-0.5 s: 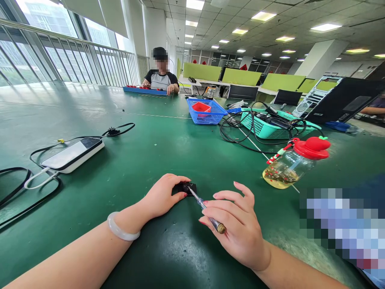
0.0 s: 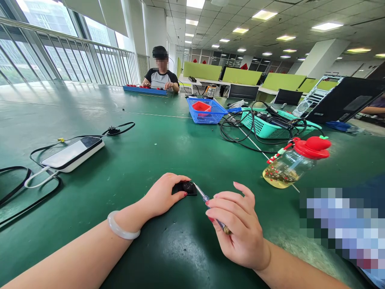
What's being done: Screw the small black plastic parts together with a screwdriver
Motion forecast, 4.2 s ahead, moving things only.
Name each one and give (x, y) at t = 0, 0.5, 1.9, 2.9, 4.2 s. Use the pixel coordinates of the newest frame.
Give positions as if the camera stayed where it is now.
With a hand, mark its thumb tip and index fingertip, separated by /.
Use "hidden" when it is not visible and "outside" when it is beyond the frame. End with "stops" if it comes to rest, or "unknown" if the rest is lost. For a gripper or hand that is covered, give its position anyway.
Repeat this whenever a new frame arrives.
screwdriver with clear handle: (210, 206) (203, 207) (205, 206) (201, 208) (216, 190)
right hand: (217, 212)/(207, 215) (214, 220)/(200, 222) (214, 218)/(199, 219) (211, 221)/(197, 224) (213, 187)/(213, 188)

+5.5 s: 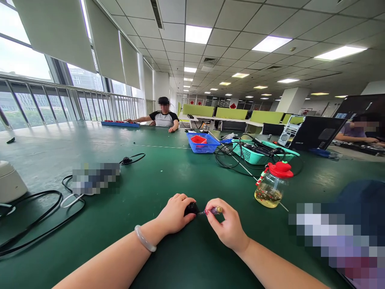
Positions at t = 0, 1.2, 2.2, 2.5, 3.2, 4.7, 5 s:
screwdriver with clear handle: (211, 211) (211, 214) (202, 229) (201, 228) (197, 227) (197, 229) (204, 225)
left hand: (194, 216)/(196, 203) (194, 216)/(196, 203) (192, 213)/(196, 201) (190, 211)/(195, 197) stops
right hand: (210, 210)/(208, 213) (210, 213)/(207, 216) (203, 235)/(194, 236) (203, 241)/(193, 241) (202, 246)/(194, 246) (201, 244)/(192, 244) (204, 229)/(196, 232)

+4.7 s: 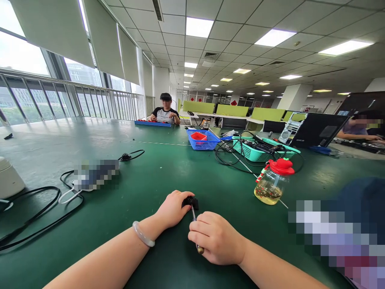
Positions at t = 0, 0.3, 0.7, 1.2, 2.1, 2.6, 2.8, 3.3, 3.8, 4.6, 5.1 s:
screwdriver with clear handle: (196, 225) (203, 222) (207, 216) (205, 222) (206, 218) (210, 210) (212, 212) (210, 212) (213, 211) (215, 204) (219, 192)
right hand: (200, 240)/(191, 240) (202, 226)/(194, 229) (206, 216)/(199, 219) (201, 223)/(193, 224) (200, 216)/(199, 224) (206, 206)/(204, 216) (208, 206)/(206, 218) (204, 210)/(204, 220) (208, 205)/(207, 217) (211, 200)/(209, 208) (217, 193)/(213, 191)

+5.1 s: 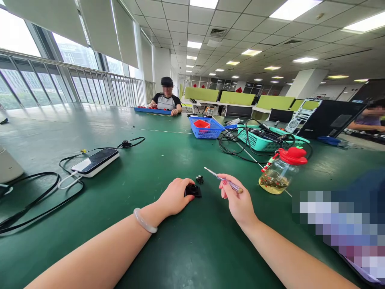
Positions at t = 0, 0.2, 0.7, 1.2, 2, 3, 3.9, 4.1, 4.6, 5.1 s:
screwdriver with clear handle: (224, 181) (222, 190) (222, 193) (216, 198) (215, 194) (220, 182) (222, 182) (218, 184) (217, 185) (221, 180)
black plastic housing: (193, 191) (192, 191) (193, 191) (194, 191) (193, 191) (191, 189) (180, 184) hidden hidden hidden
small black insert with metal contacts: (199, 179) (199, 179) (199, 179) (199, 179) (199, 179) (199, 179) (199, 179) (199, 179) (192, 193) (186, 193)
left hand: (192, 196)/(194, 186) (192, 196)/(195, 186) (192, 197)/(195, 186) (194, 198)/(196, 185) (193, 195)/(196, 185) (181, 184)/(185, 182) (182, 186)/(180, 181) (190, 190)/(186, 177) (195, 197)/(194, 188) (188, 192)/(186, 189)
right hand: (222, 181)/(217, 179) (222, 186)/(215, 192) (220, 189)/(215, 196) (213, 195)/(209, 201) (213, 192)/(209, 196) (218, 180)/(214, 180) (219, 180)/(215, 182) (216, 182)/(212, 185) (218, 181)/(212, 186) (223, 175)/(218, 178)

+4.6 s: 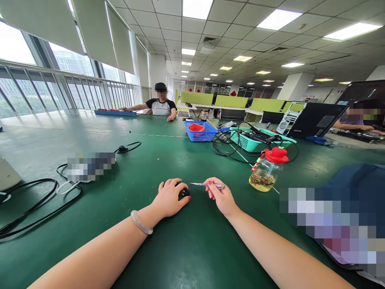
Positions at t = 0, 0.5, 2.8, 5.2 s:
screwdriver with clear handle: (208, 185) (212, 180) (215, 176) (215, 177)
left hand: (188, 197)/(188, 190) (182, 193)/(180, 190) (63, 206)/(73, 195) unknown
right hand: (208, 181)/(204, 186) (213, 175)/(210, 179) (227, 168)/(220, 173) (224, 168)/(218, 175)

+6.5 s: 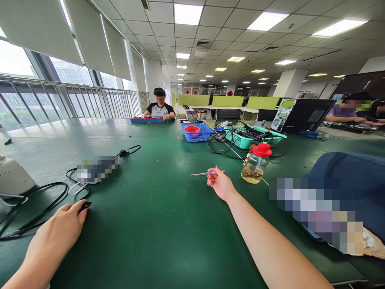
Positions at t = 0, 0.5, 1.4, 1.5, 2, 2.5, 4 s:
screwdriver with clear handle: (207, 173) (207, 174) (199, 183) (193, 190) (188, 193) (239, 174) (182, 197)
black plastic housing: (85, 206) (122, 197) (176, 184) stops
right hand: (215, 164)/(210, 171) (215, 165)/(209, 171) (195, 183)/(194, 186) (189, 191)/(188, 193) (186, 194)/(183, 195) (225, 172)/(222, 167) (172, 215)/(180, 207)

